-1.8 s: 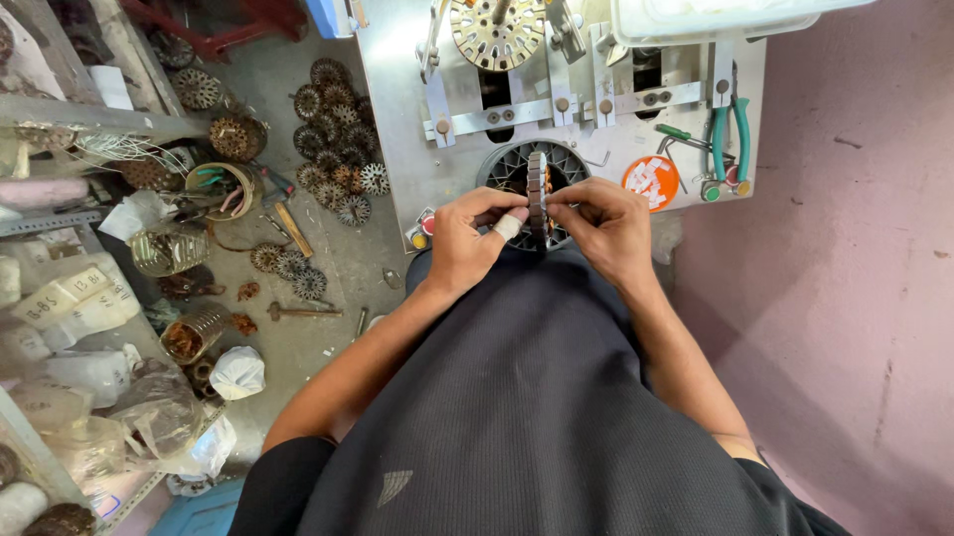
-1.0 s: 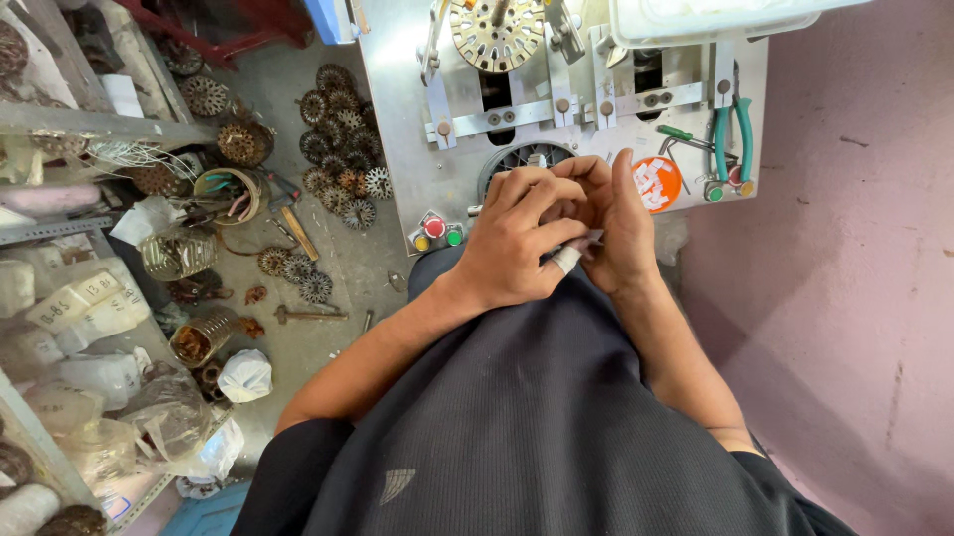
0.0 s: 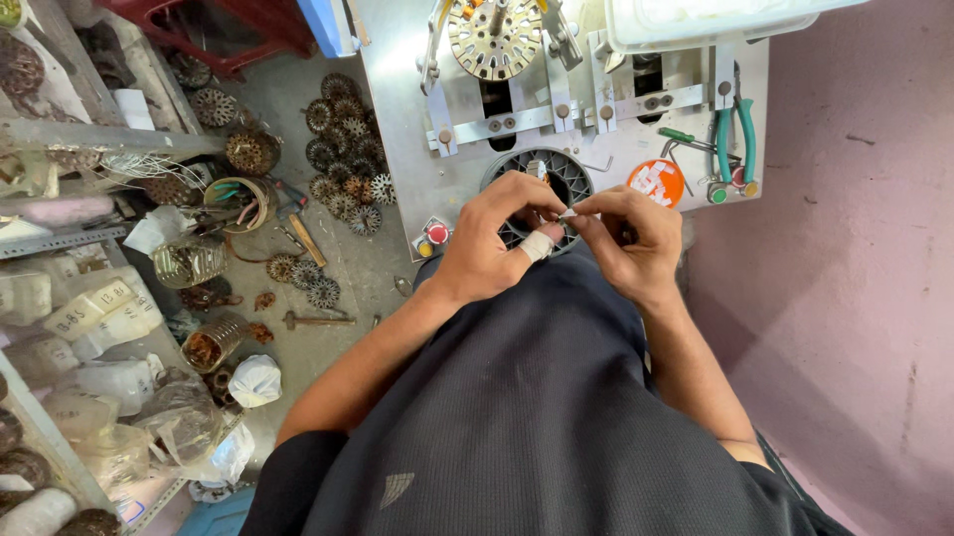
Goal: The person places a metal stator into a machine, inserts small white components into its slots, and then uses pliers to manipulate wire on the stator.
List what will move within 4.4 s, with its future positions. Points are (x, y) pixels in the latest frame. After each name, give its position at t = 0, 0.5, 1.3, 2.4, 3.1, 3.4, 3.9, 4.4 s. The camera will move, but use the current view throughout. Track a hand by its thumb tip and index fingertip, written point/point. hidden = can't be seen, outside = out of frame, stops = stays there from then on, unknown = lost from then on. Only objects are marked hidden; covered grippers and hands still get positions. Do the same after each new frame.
silver stator with copper windings: (537, 179) (537, 179) (543, 211) (539, 208) (538, 205) (537, 207) (532, 208) (540, 184)
small white insulation strip: (568, 214) (553, 225) (552, 210) (546, 212) (543, 212) hidden hidden hidden
small white insulation strip: hidden hidden hidden hidden hidden hidden (592, 257) (565, 246)
left hand: (553, 231)/(551, 214) (542, 234)/(540, 226) (550, 256)/(543, 159) (520, 217)/(524, 207) (522, 216)/(525, 203) (520, 222)/(525, 208) (516, 218)/(514, 195) (554, 244)/(552, 230)
right hand: (579, 215)/(584, 208) (560, 232)/(566, 224) (562, 218)/(563, 203) (559, 215)/(562, 207) (549, 214)/(551, 204) (552, 221)/(549, 207) (594, 193)/(552, 185) (595, 215)/(592, 181)

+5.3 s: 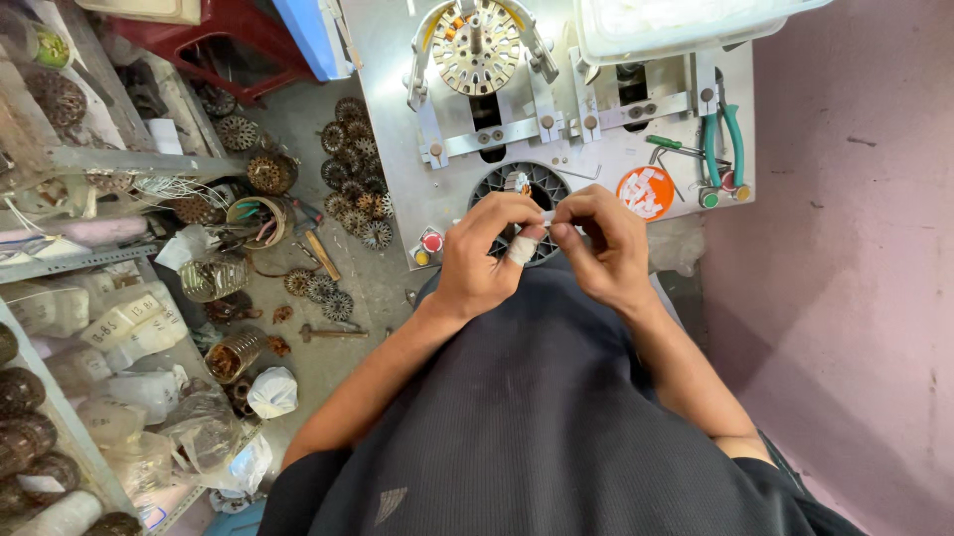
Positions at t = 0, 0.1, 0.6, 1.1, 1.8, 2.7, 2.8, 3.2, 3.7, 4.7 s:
silver stator with copper windings: (517, 188) (517, 188) (522, 213) (527, 223) (525, 219) (522, 225) (520, 222) (529, 213) (534, 214) (576, 253)
small white insulation strip: (547, 217) (547, 225) (547, 216) (530, 225) (526, 231) hidden hidden hidden hidden hidden
left hand: (538, 228)/(534, 218) (535, 232)/(533, 228) (542, 269)/(502, 190) (530, 278)/(513, 178) (506, 246)/(497, 217) (498, 243)/(497, 232) (496, 242)/(493, 230) (488, 243)/(485, 217) (504, 237)/(523, 222) (485, 179)/(474, 157)
right hand: (556, 225)/(563, 217) (554, 229)/(561, 223) (561, 223)/(555, 202) (540, 229)/(541, 216) (535, 243)/(541, 214) (521, 245)/(521, 229) (516, 255)/(518, 230) (515, 261)/(535, 214) (553, 245)/(573, 190) (563, 251)/(576, 243)

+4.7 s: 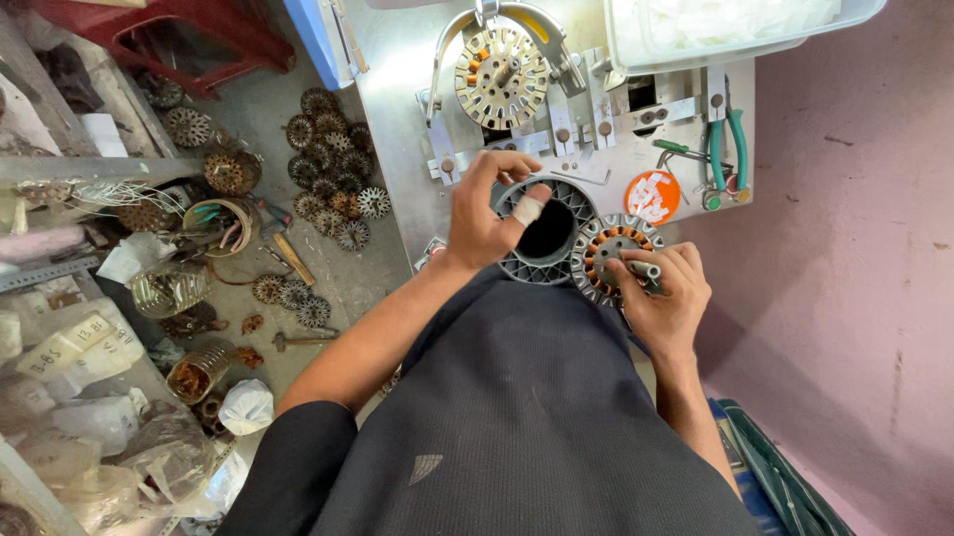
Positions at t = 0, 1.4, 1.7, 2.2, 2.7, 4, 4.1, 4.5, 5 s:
silver stator with copper windings: (617, 261) (655, 359) (672, 380) (608, 367) (582, 331) (736, 392) (736, 392) hidden hidden
brass-coloured stator with copper windings: hidden hidden (662, 285) (662, 285) (662, 285) (719, 379) (708, 382) (793, 345) (710, 277)
left hand: (541, 192)/(530, 169) (508, 124)/(480, 109) (516, 166)/(491, 180) (589, 390)/(581, 386) (552, 281)/(553, 256) (667, 380)/(684, 359) (716, 404)/(733, 382) (807, 376)/(832, 348) (731, 290)/(744, 254)
right hand: (611, 260)/(626, 253) (649, 365)/(661, 363) (648, 382)/(652, 380) (567, 357)/(569, 352) (543, 337)/(547, 333) (600, 384)/(608, 367) (637, 379)/(645, 354) (725, 357)/(722, 307) (682, 309)/(707, 245)

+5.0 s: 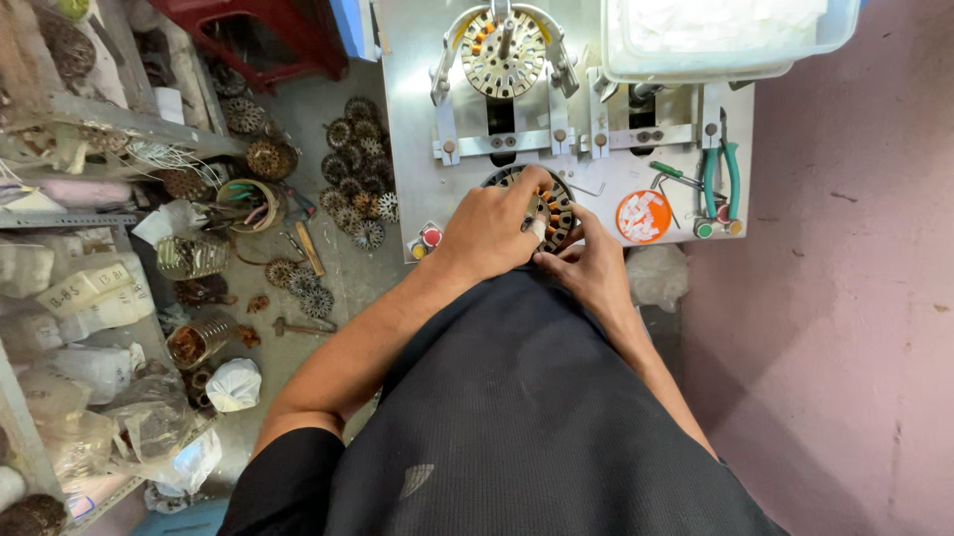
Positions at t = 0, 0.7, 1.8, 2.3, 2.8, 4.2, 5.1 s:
brass-coloured stator with copper windings: (537, 213) (513, 205) (494, 202) (496, 196) (508, 199) (509, 213) (500, 202)
left hand: (543, 218)/(546, 181) (514, 233)/(519, 201) (503, 216)/(509, 164) (529, 245)/(525, 171) (529, 217)/(521, 210) (491, 207)/(484, 153) (348, 209)/(353, 208)
right hand: (541, 262)/(569, 208) (541, 226)/(539, 201) (525, 235)/(528, 199) (626, 175)/(642, 180) (534, 281)/(546, 249) (498, 268)/(503, 173) (483, 238)/(484, 228)

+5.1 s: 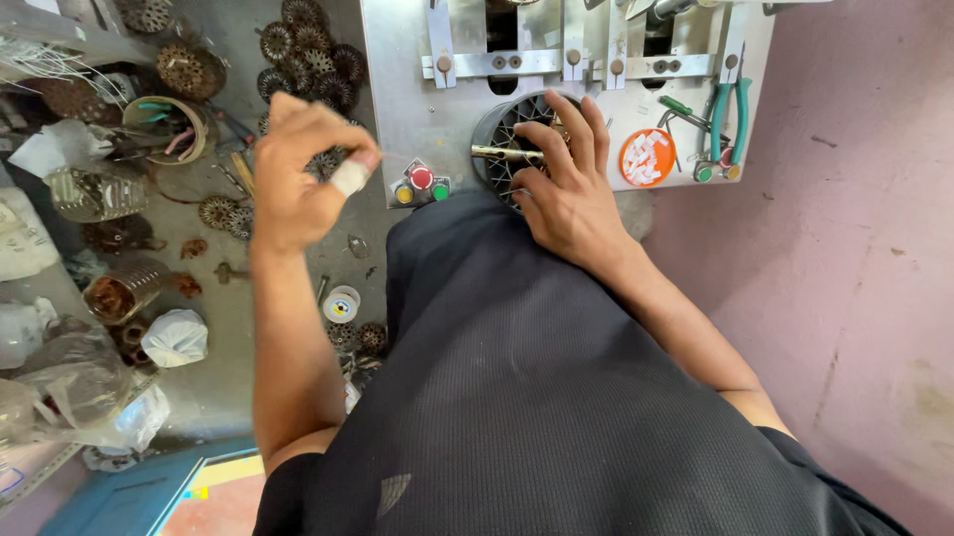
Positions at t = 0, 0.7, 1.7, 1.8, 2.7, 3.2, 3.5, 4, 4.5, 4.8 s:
brass-coloured stator with copper windings: (549, 156) (560, 147) (564, 155) (572, 154) (571, 143) (561, 138) stops
left hand: (364, 156)/(370, 155) (522, 166)/(532, 158) (597, 168)/(575, 120) (597, 177)/(594, 108) (559, 175)/(561, 162) (554, 175)/(560, 151) (547, 172)/(560, 149) (543, 176)/(556, 156) (553, 171)/(556, 160) (550, 170)/(556, 160)
right hand: (516, 195)/(521, 184) (579, 174)/(590, 169) (615, 157)/(617, 147) (620, 155)/(627, 143) (646, 143)/(659, 132) (572, 167)/(575, 151) (579, 161)/(584, 155) (569, 170)/(573, 160) stops

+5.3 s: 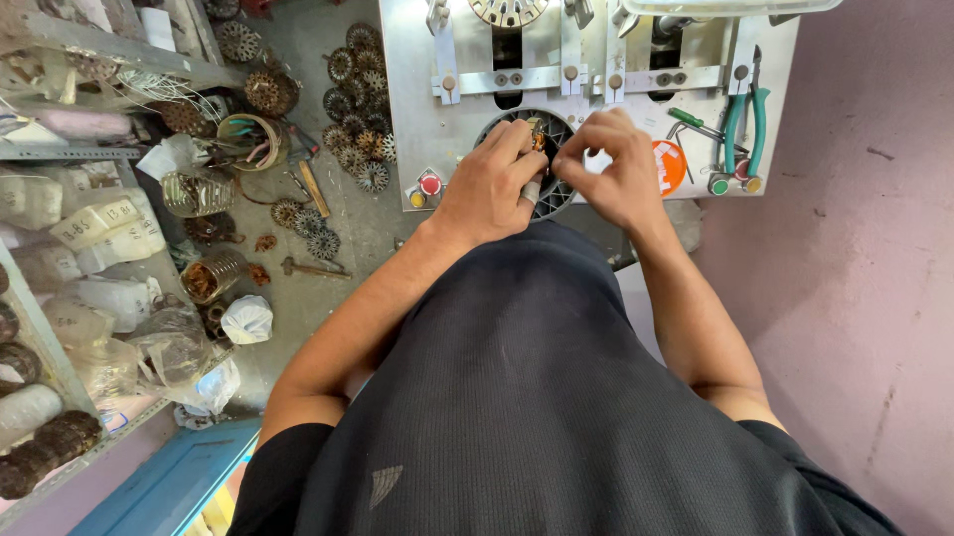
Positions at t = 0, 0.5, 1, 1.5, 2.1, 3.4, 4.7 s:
brass-coloured stator with copper windings: (532, 149) (540, 155) (539, 151) (540, 163) (542, 175) (529, 167) (536, 162)
left hand: (536, 184)/(541, 166) (532, 192)/(541, 173) (541, 184)/(543, 176) (542, 177)/(547, 161) (531, 161)/(552, 141) (503, 190)/(505, 168) (417, 206)/(417, 204)
right hand: (561, 175)/(565, 169) (561, 190)/(560, 184) (565, 174)/(570, 168) (587, 177)/(600, 175) (559, 170)/(562, 154) (534, 216)/(569, 170) (503, 225)/(490, 206)

